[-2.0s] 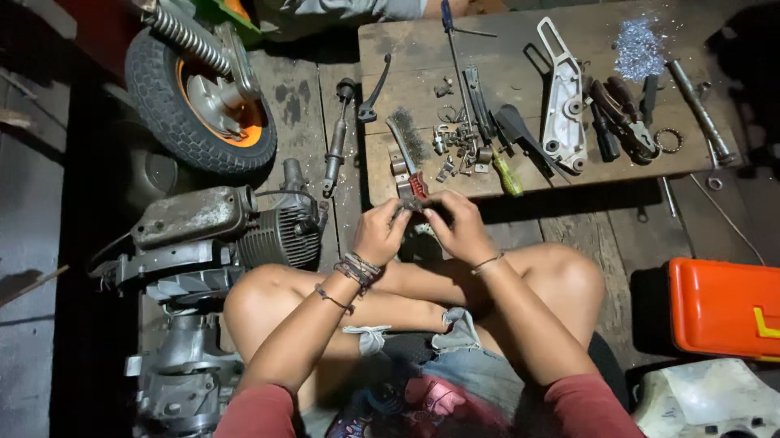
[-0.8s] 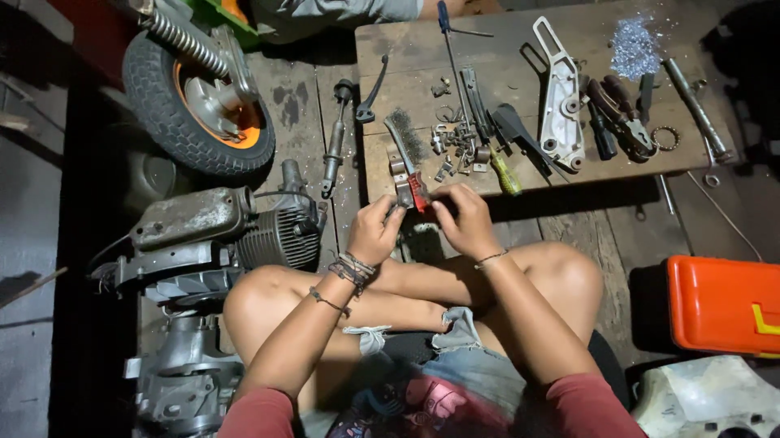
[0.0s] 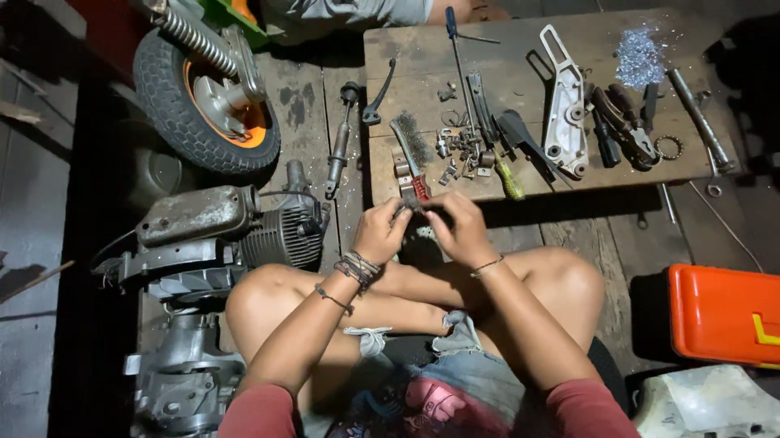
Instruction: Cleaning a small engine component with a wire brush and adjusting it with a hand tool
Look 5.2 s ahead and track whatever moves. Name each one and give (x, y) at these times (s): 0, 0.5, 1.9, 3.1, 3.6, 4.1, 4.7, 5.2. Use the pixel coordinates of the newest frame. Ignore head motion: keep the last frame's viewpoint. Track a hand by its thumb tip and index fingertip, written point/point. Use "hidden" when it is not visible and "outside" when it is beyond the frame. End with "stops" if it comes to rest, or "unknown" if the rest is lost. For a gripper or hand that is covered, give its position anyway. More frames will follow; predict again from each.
small dark abrasive pad: (425, 207) (429, 201) (444, 198) (423, 204) (444, 202) (425, 208) (433, 208) (438, 205)
right hand: (428, 211)/(423, 204) (434, 205)/(429, 198) (447, 200)/(440, 195) (433, 210)/(425, 203) (444, 202)/(438, 197) (431, 212)/(423, 206) (435, 208)/(430, 203) (440, 207)/(434, 201)

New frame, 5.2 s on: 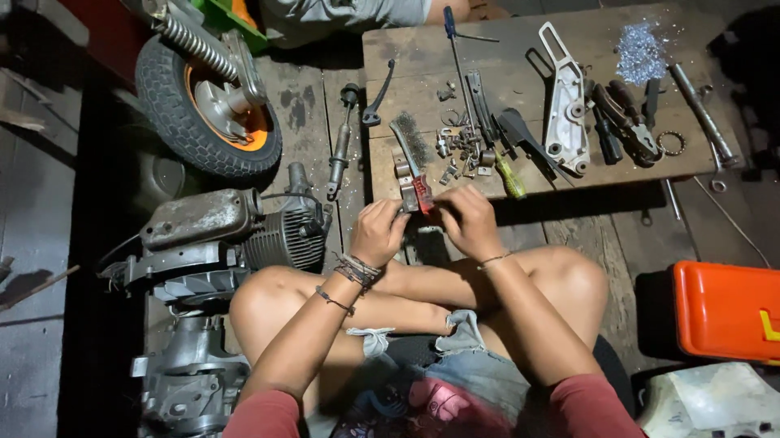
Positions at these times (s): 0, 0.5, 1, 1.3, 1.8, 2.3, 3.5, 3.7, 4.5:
small metal bolt: (405, 208) (406, 207) (405, 209) (415, 213) (414, 209) (377, 183) (374, 181) (375, 177) (397, 177)
small dark abrasive pad: (440, 204) (431, 205) (434, 203) (437, 204) (441, 204) (479, 170) hidden hidden hidden
left hand: (407, 214)/(404, 207) (410, 211)/(408, 207) (408, 214)/(405, 209) (416, 217)/(414, 213) (416, 213)/(409, 217) (381, 195)/(389, 193) (386, 193)/(381, 185) (387, 191)/(382, 181) (405, 192)/(405, 178)
right hand: (442, 207)/(435, 201) (439, 209)/(431, 203) (437, 208)/(432, 201) (426, 214)/(429, 193) (425, 208)/(429, 196) (479, 185)/(484, 160) (423, 190)/(430, 177) (407, 194)/(418, 184) (494, 169)/(501, 152)

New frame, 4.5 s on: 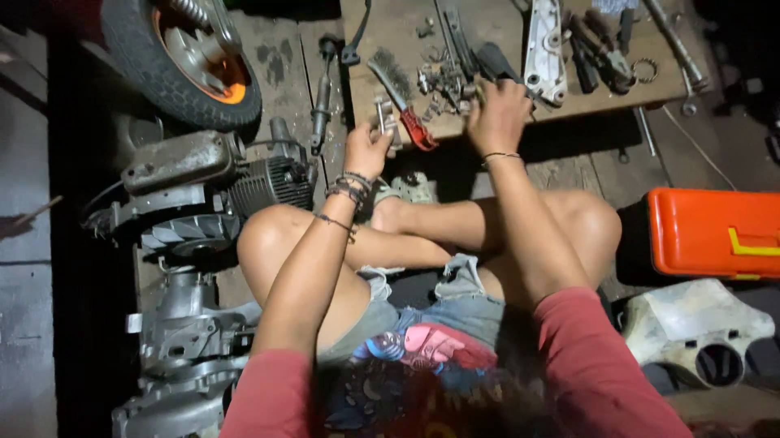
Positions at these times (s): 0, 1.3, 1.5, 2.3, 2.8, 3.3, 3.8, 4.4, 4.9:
black brush: (497, 68) (445, 87) (415, 111) (411, 116) (395, 138) (399, 131) (390, 142) (401, 128) (390, 142)
left hand: (389, 132)/(388, 119) (359, 122)/(375, 131) (359, 118)/(375, 131) (360, 124)/(374, 139) (359, 123)/(374, 137) (365, 129)/(376, 139) (360, 128)/(371, 136) (368, 131)/(378, 136) (360, 130)/(371, 133)
right hand: (475, 102)/(481, 84) (445, 113)/(449, 95) (430, 125)/(423, 136) (423, 132)/(424, 133) (410, 152)/(407, 142) (415, 149)/(411, 135) (404, 153)/(396, 142) (415, 144)/(410, 135) (403, 155)/(401, 148)

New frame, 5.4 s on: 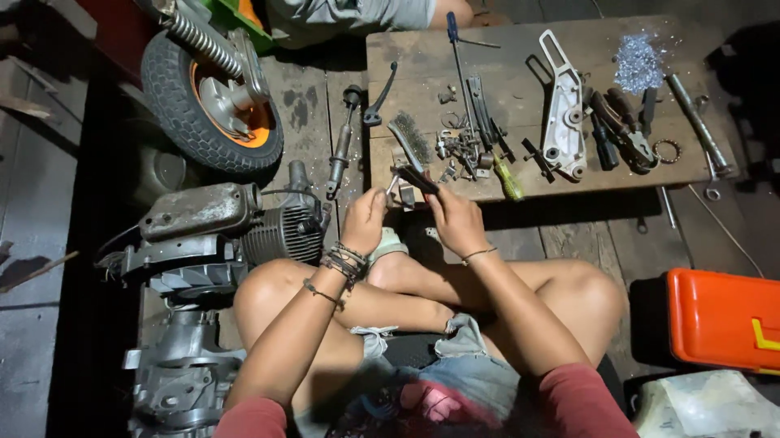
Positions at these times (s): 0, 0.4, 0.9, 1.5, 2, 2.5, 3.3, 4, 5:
black brush: (419, 181) (421, 180) (409, 196) (421, 181) (399, 201) (419, 182) (406, 197) stops
right hand: (430, 199)/(430, 189) (433, 198)/(431, 187) (421, 216)/(425, 206) (432, 198)/(436, 199) (409, 220)/(415, 219) (428, 200)/(433, 196) (415, 217)/(423, 215) stops

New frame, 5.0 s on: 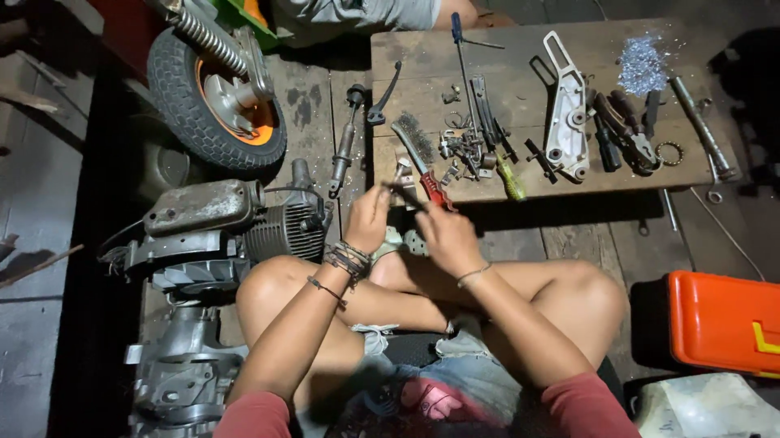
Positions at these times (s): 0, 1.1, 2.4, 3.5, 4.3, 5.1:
small metal bolt: (399, 174) (399, 174) (394, 190) (398, 187) (394, 176) (397, 184)
black brush: (409, 198) (405, 200) (416, 190) (424, 184) (402, 205) (413, 200)
right hand: (417, 218)/(423, 210) (415, 221)/(418, 217) (425, 207)/(430, 205) (431, 203)/(433, 202) (410, 223)/(415, 221) (416, 215)/(423, 210)

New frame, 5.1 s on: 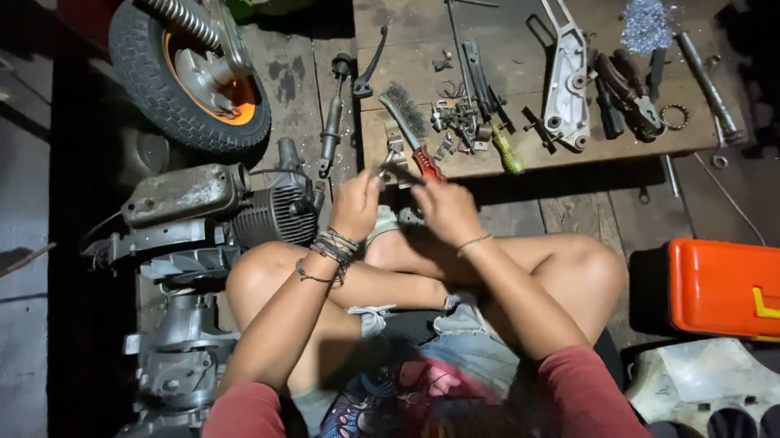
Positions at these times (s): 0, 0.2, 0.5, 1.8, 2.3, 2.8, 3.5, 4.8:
small metal bolt: (388, 161) (386, 150) (391, 159) (377, 149) (378, 151) (403, 132) (398, 159) (390, 164)
small dark abrasive pad: hidden hidden hidden hidden hidden (481, 129) (436, 170) (427, 173)
black brush: (406, 176) (397, 181) (434, 149) (509, 109) stops
left hand: (374, 179)/(384, 187) (373, 174)/(381, 182) (375, 174)/(381, 187) (357, 161)/(374, 173) (358, 161)/(371, 177) (383, 146)/(394, 159) (377, 173)/(390, 190) (373, 177)/(389, 191)
right hand: (409, 193)/(417, 188) (410, 198)/(417, 191) (442, 169)/(453, 170) (451, 141)/(464, 130) (449, 134)/(465, 122) (463, 132)/(471, 124) (431, 174)/(432, 166) (423, 177)/(420, 170)

